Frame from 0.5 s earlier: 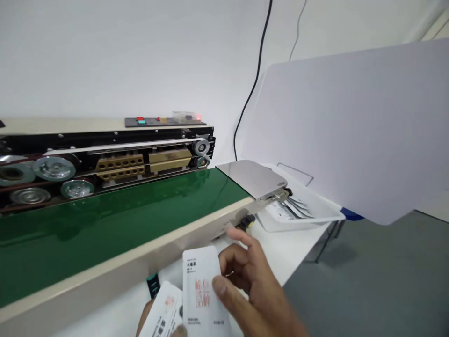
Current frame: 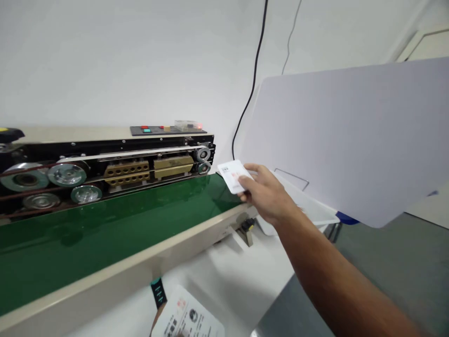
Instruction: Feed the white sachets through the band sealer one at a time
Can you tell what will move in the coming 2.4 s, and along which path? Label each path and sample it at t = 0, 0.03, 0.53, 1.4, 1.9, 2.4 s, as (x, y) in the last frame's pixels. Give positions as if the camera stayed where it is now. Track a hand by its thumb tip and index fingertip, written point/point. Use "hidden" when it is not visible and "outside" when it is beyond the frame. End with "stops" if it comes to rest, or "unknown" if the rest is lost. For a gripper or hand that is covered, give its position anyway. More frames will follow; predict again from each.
stack of white sachets: hidden hidden outside outside outside (175, 336)
white sachet with red print: (235, 176) (233, 172) (206, 166) (176, 175) stops
white sachet with red print: hidden hidden hidden (188, 325) (225, 171) hidden
right hand: (239, 177)/(241, 168) (236, 173)/(239, 165) (207, 167)/(208, 167) outside/(199, 321) (233, 173)/(237, 169) unknown

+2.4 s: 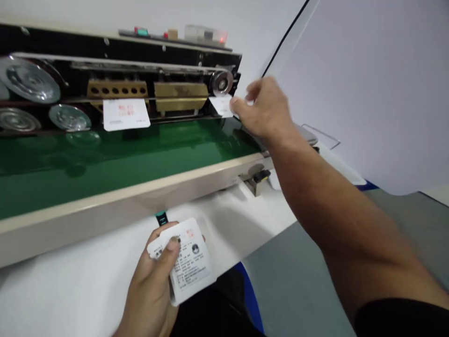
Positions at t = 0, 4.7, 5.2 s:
stack of white sachets: hidden (307, 179) (344, 159)

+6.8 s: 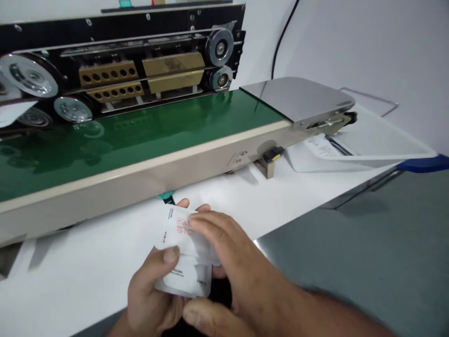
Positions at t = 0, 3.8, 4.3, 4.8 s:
stack of white sachets: (187, 251) hidden hidden (161, 249)
white sachet with red print: hidden hidden (281, 74) (217, 72)

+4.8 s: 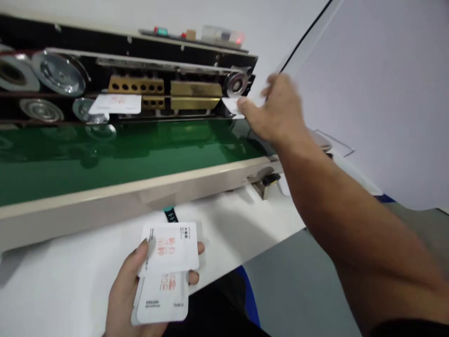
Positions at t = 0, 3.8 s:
left hand: (148, 236)/(182, 236) (156, 233)/(158, 226)

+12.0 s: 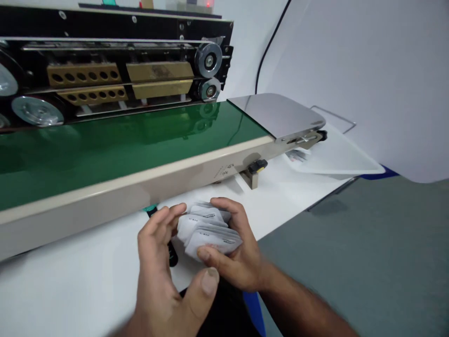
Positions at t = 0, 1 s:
stack of white sachets: (207, 231) (163, 249)
left hand: (201, 252)/(167, 209) (160, 248)/(153, 212)
right hand: (201, 250)/(213, 202) (182, 261)/(186, 248)

